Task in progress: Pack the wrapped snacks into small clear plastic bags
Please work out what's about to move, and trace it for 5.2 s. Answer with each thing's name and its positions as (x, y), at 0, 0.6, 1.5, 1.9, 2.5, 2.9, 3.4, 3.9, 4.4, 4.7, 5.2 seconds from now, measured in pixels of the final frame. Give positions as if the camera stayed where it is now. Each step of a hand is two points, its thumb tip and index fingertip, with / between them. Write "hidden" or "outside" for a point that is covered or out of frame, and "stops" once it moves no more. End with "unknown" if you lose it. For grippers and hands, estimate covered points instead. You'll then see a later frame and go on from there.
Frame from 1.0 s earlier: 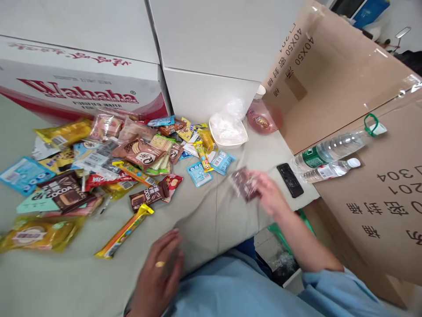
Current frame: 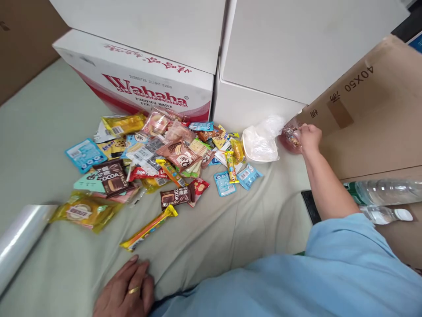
clear plastic bag: hidden (257, 142) (203, 252) (194, 256) (196, 259) (192, 270) (199, 256) (214, 244) (214, 234) (208, 255) (211, 257)
left hand: (145, 272)/(150, 261) (142, 280)/(149, 273) (194, 259)/(192, 260) (165, 263)/(164, 258) (160, 266)/(164, 257) (175, 259)/(176, 257) (141, 253)/(147, 257) (191, 269)/(189, 256) (194, 252)/(197, 250) (167, 256)/(168, 257) (147, 272)/(138, 271)
right hand: (304, 123)/(296, 129) (262, 145)/(259, 144) (207, 260)/(211, 232) (223, 240)/(225, 230) (209, 247)/(211, 244) (216, 243)/(219, 239) (240, 229)/(244, 225) (241, 224)/(243, 220) (237, 241)/(240, 219) (249, 239)/(247, 218) (252, 202)/(250, 193)

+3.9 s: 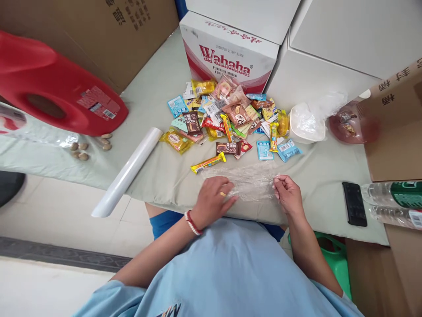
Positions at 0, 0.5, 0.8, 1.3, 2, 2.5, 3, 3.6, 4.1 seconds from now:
clear plastic bag: (251, 183) (250, 179) (246, 187) (245, 193) (260, 190) (262, 190) (255, 196) stops
brown cocoa snack packet: (228, 148) (228, 148) (228, 148) (228, 148) (228, 148) (228, 148) (223, 147) (255, 184) (250, 184)
left hand: (232, 194)/(231, 186) (233, 188)/(235, 188) (221, 174)/(220, 179) (205, 184)/(200, 181) (231, 170)/(231, 161) (240, 201)/(240, 179) (241, 206)/(238, 179) (240, 202)/(235, 173) (239, 202)/(230, 172)
right hand: (274, 178)/(275, 180) (267, 191)/(271, 181) (279, 191)/(278, 181) (285, 170)/(285, 164) (280, 225)/(271, 229) (273, 217)/(263, 215) (230, 149)/(225, 143) (254, 188)/(253, 175) (241, 176)/(242, 165)

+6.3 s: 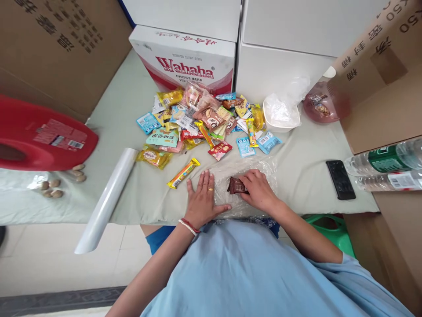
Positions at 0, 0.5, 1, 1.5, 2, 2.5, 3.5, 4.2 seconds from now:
clear plastic bag: (245, 194) (240, 191) (242, 181) (241, 177) (241, 180) (235, 189) (244, 180) (232, 185)
brown cocoa snack packet: (238, 188) (238, 188) (238, 188) (238, 188) (247, 187) (237, 189) (245, 181) (232, 186)
brown cocoa snack packet: (237, 185) (245, 185) (245, 185) (245, 185) (247, 184) (237, 186) (245, 178) (232, 184)
left hand: (229, 203)/(213, 175) (199, 214)/(216, 201) (208, 196)/(211, 196) (218, 187)/(225, 180) (239, 190)/(244, 182) unknown
right hand: (241, 193)/(238, 180) (264, 204)/(253, 197) (271, 203)/(268, 205) (262, 167)/(259, 158) (248, 168)/(246, 169) (244, 199)/(233, 189) (260, 179)/(260, 173) (240, 183)/(236, 184)

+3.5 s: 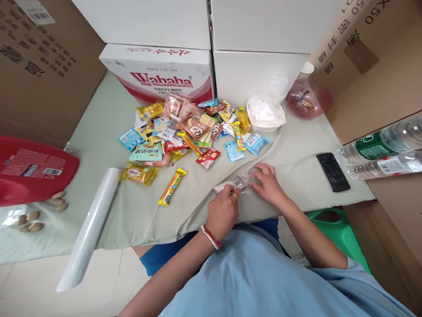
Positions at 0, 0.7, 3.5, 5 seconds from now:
clear plastic bag: (236, 185) (225, 192) hidden (312, 100)
brown cocoa snack packet: (237, 186) (224, 193) hidden hidden
brown cocoa snack packet: (237, 183) (224, 191) hidden hidden
left hand: (235, 198)/(240, 192) (220, 192)/(216, 188) (188, 211)/(188, 206) (186, 211)/(187, 212)
right hand: (253, 182)/(252, 175) (231, 189)/(228, 191) (285, 95)/(284, 98) (272, 98)/(276, 96)

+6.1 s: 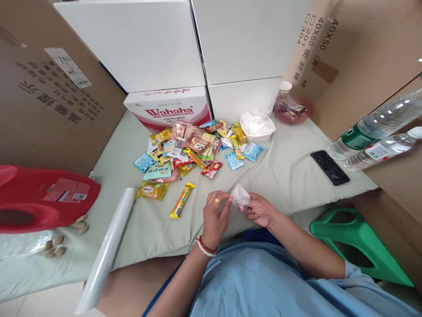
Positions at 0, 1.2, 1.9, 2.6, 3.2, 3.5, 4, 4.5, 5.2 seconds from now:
clear plastic bag: (240, 196) (223, 207) (224, 200) (237, 197) (226, 198) (213, 203) (210, 199) (211, 204) (218, 196)
long yellow snack bar: (182, 200) (182, 200) (182, 200) (182, 200) (182, 200) (182, 200) (182, 200) (182, 200) (156, 211)
left hand: (230, 199)/(232, 200) (212, 198)/(212, 192) (231, 208)/(230, 203) (236, 201)/(234, 208) (205, 200)/(202, 204) (197, 194)/(192, 202) (196, 189)/(191, 196) (195, 190)/(189, 194) (186, 199)/(185, 177)
right hand: (236, 203)/(239, 203) (232, 204)/(230, 206) (236, 190)/(239, 192) (244, 179)/(251, 184) (247, 175)/(254, 178) (239, 185)/(245, 188) (232, 197)/(230, 184) (240, 201)/(233, 205) (247, 195)/(245, 203)

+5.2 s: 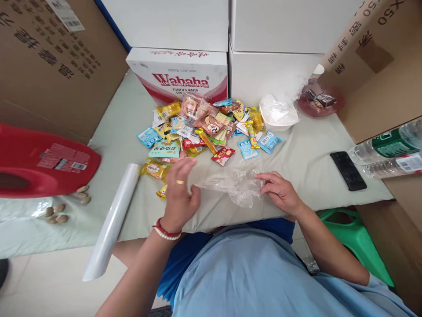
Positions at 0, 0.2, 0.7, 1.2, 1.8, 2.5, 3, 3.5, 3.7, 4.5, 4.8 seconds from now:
clear plastic bag: (234, 187) (244, 186) (237, 191) (248, 190) (237, 196) (243, 189) (242, 191) (238, 194) stops
long yellow snack bar: (163, 191) (172, 180) stops
left hand: (198, 185)/(200, 161) (230, 192)/(246, 164) (205, 216)/(213, 221) (212, 215)/(220, 205) (215, 221)/(212, 203) (219, 180)/(223, 177) (228, 201)/(223, 181) stops
right hand: (264, 189)/(259, 197) (262, 190)/(257, 198) (272, 185)/(267, 192) (284, 180)/(274, 182) (254, 198)/(242, 197) (222, 223)/(213, 210) (264, 194)/(258, 195) (224, 151)/(221, 153) (244, 138)/(241, 139) (250, 127)/(248, 127) (231, 134)/(229, 136)

